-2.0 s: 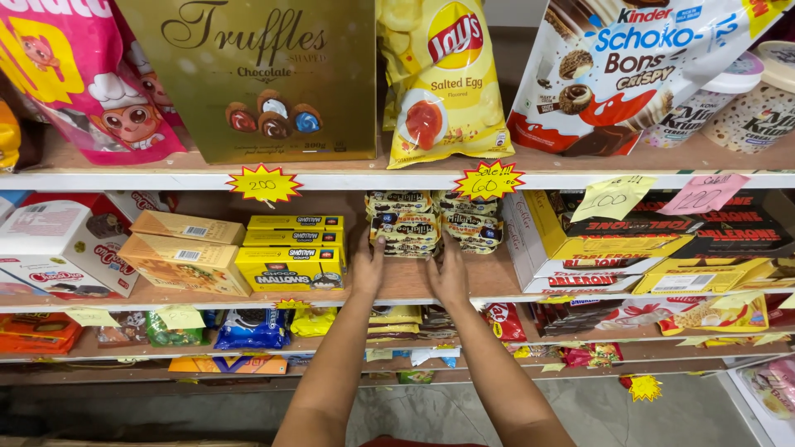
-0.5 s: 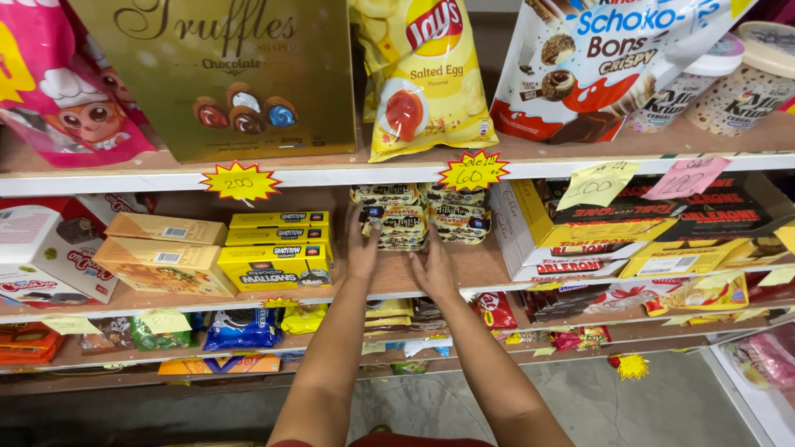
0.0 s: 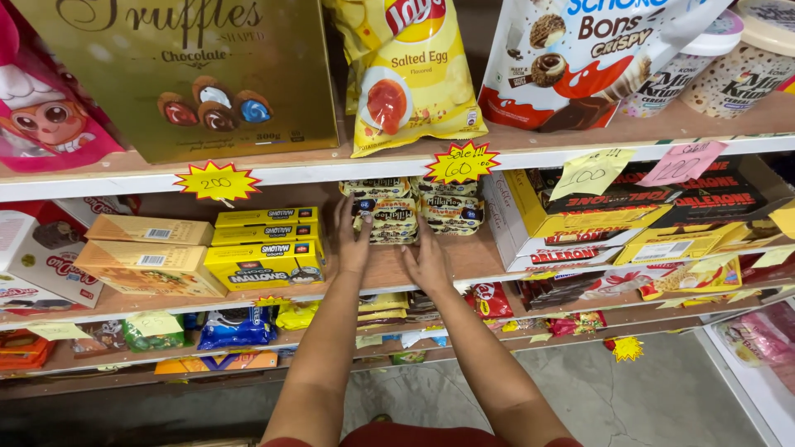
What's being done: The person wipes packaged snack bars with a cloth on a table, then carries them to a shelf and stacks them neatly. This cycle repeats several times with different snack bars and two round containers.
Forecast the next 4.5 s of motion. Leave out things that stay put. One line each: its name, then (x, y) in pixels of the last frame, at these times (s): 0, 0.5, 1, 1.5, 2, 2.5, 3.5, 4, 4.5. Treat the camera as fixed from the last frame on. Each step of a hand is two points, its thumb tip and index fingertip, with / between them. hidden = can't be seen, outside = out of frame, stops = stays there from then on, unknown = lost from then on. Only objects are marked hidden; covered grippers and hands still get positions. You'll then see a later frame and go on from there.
left hand: (372, 214)/(351, 194) (360, 217)/(345, 206) (359, 217)/(347, 208) (368, 267)/(352, 251) (379, 409)/(378, 400) outside outside unknown
right hand: (403, 246)/(421, 213) (408, 245)/(421, 221) (409, 240)/(419, 221) (425, 262)/(434, 236) (410, 389)/(416, 361) outside outside outside unknown

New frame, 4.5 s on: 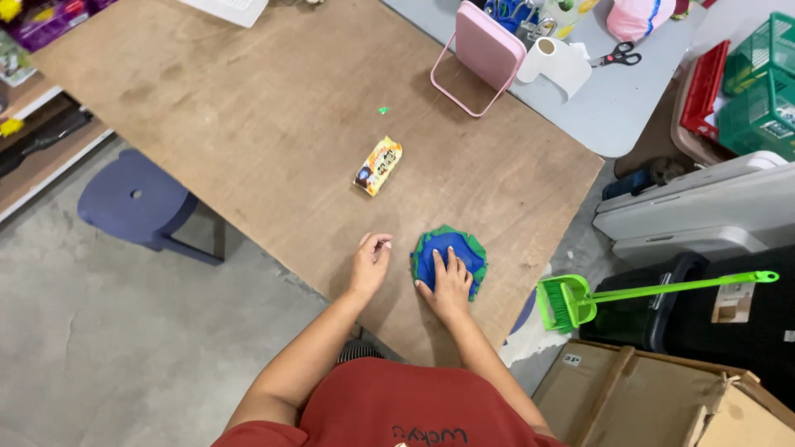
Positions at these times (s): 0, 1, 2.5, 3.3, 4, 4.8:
yellow wrapped snack bar: (379, 165) hidden (429, 227) (491, 364) outside outside
blue and green cloth: (448, 261) (385, 149) (422, 244) (415, 201) hidden hidden
left hand: (388, 243)/(390, 237) (385, 209)/(376, 179) (410, 240)/(425, 245) (467, 375)/(479, 339) outside outside
right hand: (419, 285)/(437, 250) (377, 186)/(383, 157) (406, 266)/(428, 245) (456, 374)/(486, 377) outside outside

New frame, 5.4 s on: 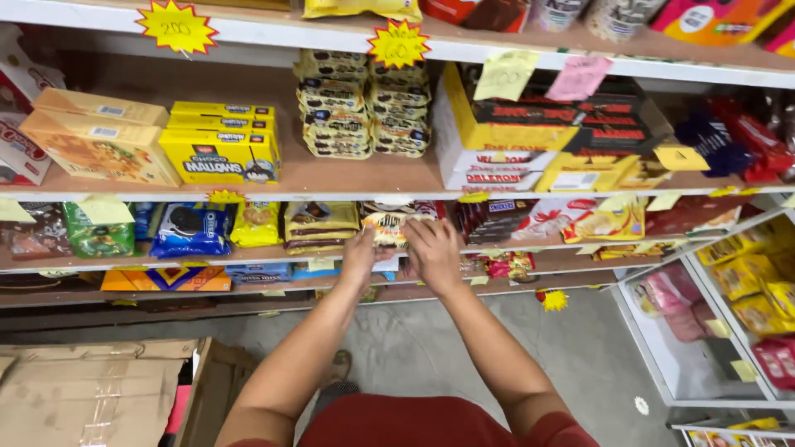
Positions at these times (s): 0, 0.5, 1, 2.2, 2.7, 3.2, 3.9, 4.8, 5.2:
yellow wrapped snack bar: (393, 228) (398, 113) (407, 128) (398, 117) stops
left hand: (371, 222)/(385, 226) (391, 150)/(381, 127) (383, 139)/(387, 113) (428, 145)/(418, 115) (472, 184)/(465, 163) (467, 206)/(460, 187) (367, 244)/(356, 225) (405, 250)/(399, 230) (497, 246)/(492, 226)
right hand: (411, 246)/(404, 223) (413, 128)/(407, 106) (408, 145)/(436, 121) (420, 162)/(433, 138) (476, 202)/(481, 183) (474, 214)/(476, 197) (378, 246)/(378, 230) (410, 254)/(412, 236) (496, 250)/(499, 234)

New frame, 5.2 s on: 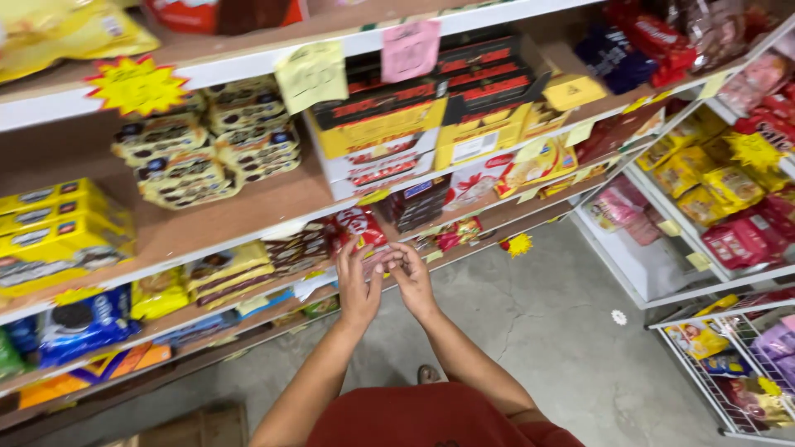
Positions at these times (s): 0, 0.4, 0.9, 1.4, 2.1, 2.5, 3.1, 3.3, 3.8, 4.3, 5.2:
pink-lidded Mini Krunch cereal jar: outside outside outside outside outside outside (420, 163) (387, 239) outside outside hidden
cream-lidded Mini Krunch cereal jar: outside outside outside outside outside outside (530, 125) (466, 191) (353, 352) outside outside
left hand: (378, 265)/(368, 245) (458, 217)/(443, 194) (455, 38)/outside (451, 3)/outside outside (463, 15)/outside (466, 184)/(421, 199) (427, 252)/(376, 275) (339, 441)/outside outside unknown
right hand: (389, 262)/(390, 243) (468, 228)/(476, 206) (518, 55)/outside (475, 1)/outside outside (490, 2)/outside (491, 177)/(569, 104) (451, 239)/(503, 158) (359, 403)/(365, 323) outside outside

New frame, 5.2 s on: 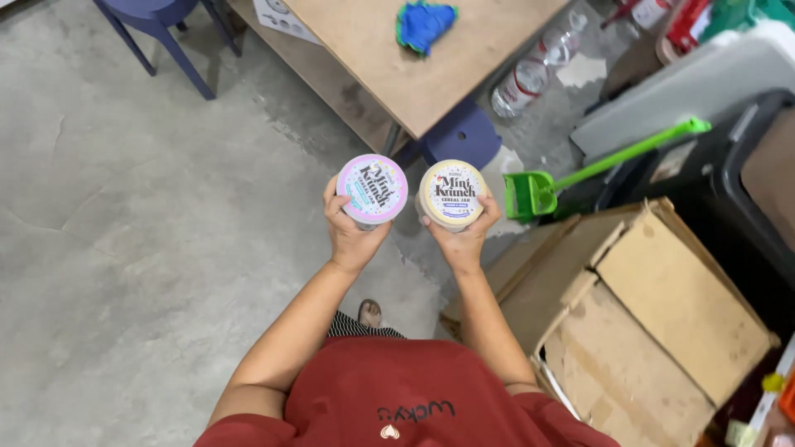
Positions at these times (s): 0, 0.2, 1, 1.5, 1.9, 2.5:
blue and green cloth: (425, 26) (425, 26) (425, 26) (425, 26) (414, 49) outside
pink-lidded Mini Krunch cereal jar: (371, 190) (315, 82) outside outside stops
cream-lidded Mini Krunch cereal jar: (452, 195) (417, 126) (374, 40) (369, 57) (372, 66) hidden
left hand: (390, 211)/(348, 193) (355, 145)/(309, 123) (333, 30)/(297, 1) (335, 67)/(297, 38) (373, 94)/(355, 43) (364, 76)/(373, 43)
right hand: (424, 216)/(479, 195) (394, 153)/(444, 122) (352, 68)/(395, 44) (372, 85)/(397, 51) (408, 83)/(421, 60) (338, 26)/outside

